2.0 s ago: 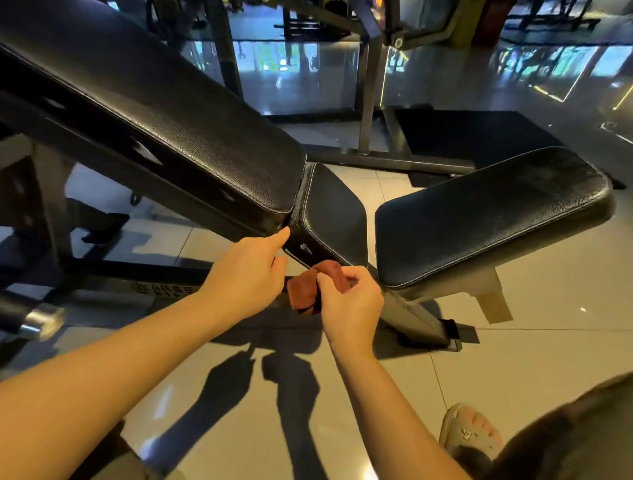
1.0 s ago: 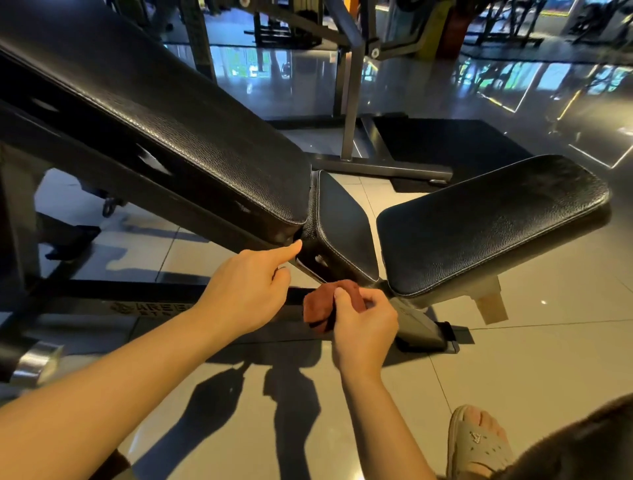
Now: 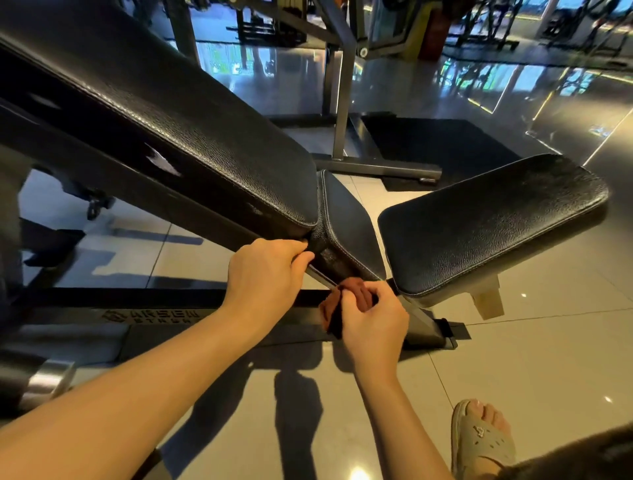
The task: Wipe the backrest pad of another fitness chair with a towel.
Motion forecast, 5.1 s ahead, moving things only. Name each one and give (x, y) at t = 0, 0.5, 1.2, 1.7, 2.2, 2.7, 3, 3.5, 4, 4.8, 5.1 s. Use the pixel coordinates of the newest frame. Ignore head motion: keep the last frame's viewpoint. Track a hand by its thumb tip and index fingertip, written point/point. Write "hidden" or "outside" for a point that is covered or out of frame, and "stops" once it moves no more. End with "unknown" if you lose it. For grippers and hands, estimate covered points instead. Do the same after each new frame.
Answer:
reddish-brown towel: (342, 302) (314, 277) (323, 287) (314, 272) (319, 289) (340, 308) (325, 296) (342, 312) (349, 310) (357, 314) (346, 282)
left hand: (311, 246)/(306, 237) (300, 241)/(299, 210) (296, 240)/(295, 211) (299, 235)/(296, 211) (291, 243)/(295, 211) (294, 244)/(294, 212) (294, 242)/(295, 211) (296, 243)/(295, 212) (297, 241)/(296, 210) stops
right hand: (347, 281)/(350, 280) (319, 257)/(327, 262) (342, 266)/(345, 276) (318, 250)/(327, 259) (338, 267)/(344, 281) (359, 290)/(362, 302) (341, 274)/(343, 284) (359, 292)/(359, 298) (369, 293)/(367, 297) (373, 297)/(380, 298) (364, 268)/(352, 283)

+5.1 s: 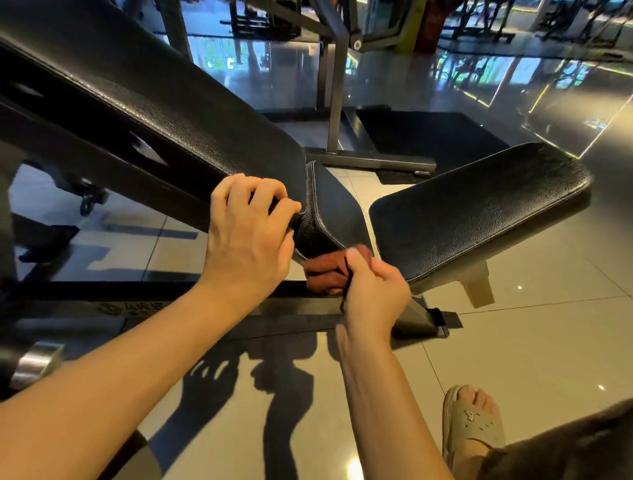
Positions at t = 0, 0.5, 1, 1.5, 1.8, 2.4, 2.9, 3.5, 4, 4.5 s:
reddish-brown towel: (334, 270) (316, 268) (321, 266) (315, 277) (310, 214) (280, 185) (265, 200) (255, 233) (290, 243) (251, 215)
left hand: (283, 225)/(285, 203) (270, 223)/(284, 202) (266, 230)/(284, 211) (272, 232)/(288, 212) (308, 234)/(308, 197) (299, 176)/(289, 175) (263, 154)/(252, 174) (230, 218)/(228, 215) (269, 220)/(261, 208) (227, 195)/(222, 186)
right hand: (352, 256)/(340, 270) (333, 258)/(338, 258) (339, 254)/(348, 256) (332, 257)/(343, 260) (325, 180)/(331, 182) (288, 165)/(271, 168) (263, 192)/(270, 201) (268, 146)/(258, 129) (236, 159)/(209, 119) (236, 159)/(208, 123)

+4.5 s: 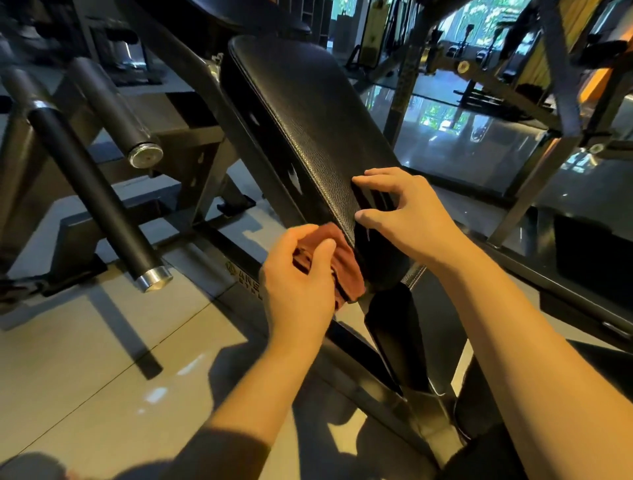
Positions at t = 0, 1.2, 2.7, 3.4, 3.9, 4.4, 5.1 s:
reddish-brown towel: (334, 263) (355, 305) (341, 270) (280, 176) (273, 164) (284, 180) (269, 179)
left hand: (325, 238)/(325, 229) (352, 285)/(351, 268) (342, 253)/(340, 237) (282, 159)/(274, 145) (271, 146)/(269, 136) (285, 160)/(284, 149) (275, 158)/(271, 149)
right hand: (355, 212)/(352, 176) (345, 198)/(354, 164) (350, 204)/(354, 169) (349, 201)/(353, 170) (348, 201)/(352, 170) (347, 196)/(354, 168) (343, 193)/(351, 164)

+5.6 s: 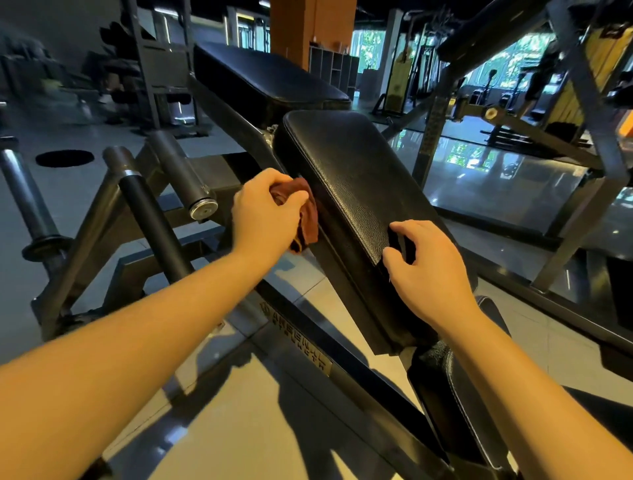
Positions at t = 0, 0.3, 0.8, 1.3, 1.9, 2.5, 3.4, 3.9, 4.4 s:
reddish-brown towel: (300, 211) (352, 279) (349, 274) (322, 237) (330, 244) (321, 226) (324, 239) (311, 225) (316, 230)
left hand: (304, 191)/(298, 186) (358, 263)/(357, 255) (353, 258)/(353, 249) (327, 219)/(326, 210) (335, 230)/(333, 219) (326, 207)/(325, 198) (328, 222)/(329, 208) (316, 209)/(316, 196) (324, 214)/(325, 201)
right hand: (386, 245)/(391, 219) (387, 244)/(392, 218) (385, 246)/(391, 219) (386, 247)/(391, 220) (385, 249)/(391, 221) (386, 247)/(392, 219) (361, 208)/(364, 186) (359, 208)/(360, 186) (350, 199)/(355, 172)

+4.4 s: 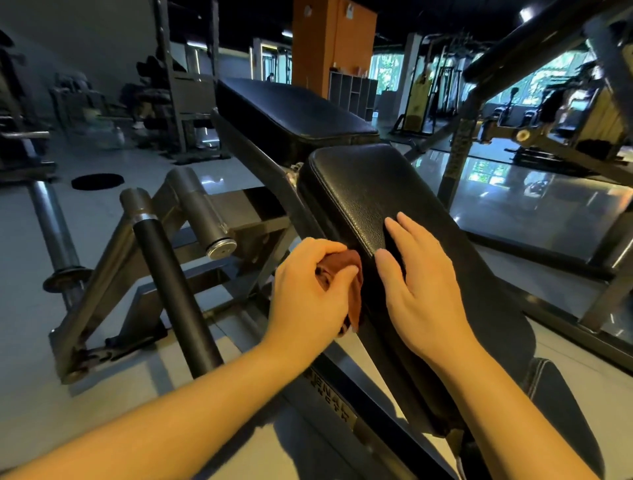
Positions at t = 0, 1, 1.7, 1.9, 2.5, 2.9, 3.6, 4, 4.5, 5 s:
reddish-brown towel: (343, 284) (346, 275) (315, 221) (326, 248) (343, 283) (301, 187) (347, 263) (289, 162) (332, 233) (386, 304)
left hand: (353, 265)/(354, 251) (359, 269)/(359, 254) (320, 205)/(319, 193) (329, 231)/(328, 220) (356, 273)/(358, 258) (304, 172)/(300, 163) (355, 249)/(351, 235) (292, 141)/(282, 132) (330, 204)/(320, 190) (395, 283)/(386, 264)
right hand: (384, 250)/(387, 216) (378, 248)/(385, 214) (377, 245)/(384, 214) (378, 245)/(385, 213) (377, 243)/(384, 213) (385, 243)/(386, 214) (387, 244)/(384, 214) (396, 243)/(386, 218) (440, 240)/(417, 226) (442, 240)/(419, 233)

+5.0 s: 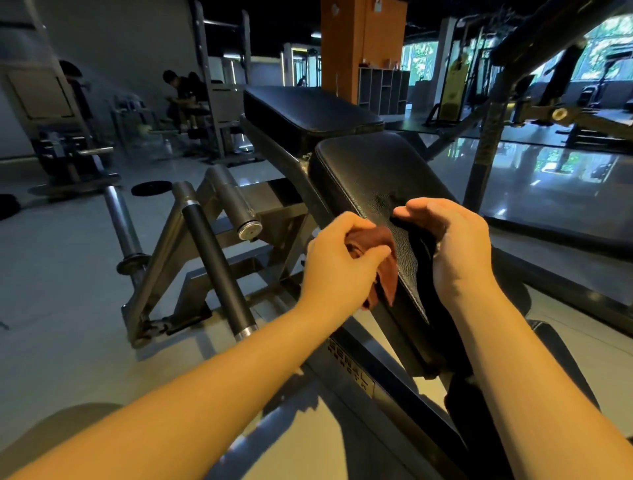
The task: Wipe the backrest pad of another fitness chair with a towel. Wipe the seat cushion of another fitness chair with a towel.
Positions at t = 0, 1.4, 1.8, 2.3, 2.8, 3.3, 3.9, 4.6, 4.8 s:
reddish-brown towel: (377, 262) outside outside hidden hidden hidden hidden hidden hidden
left hand: (384, 245)/(377, 229) outside outside unknown
right hand: (426, 209)/(407, 204) outside outside unknown

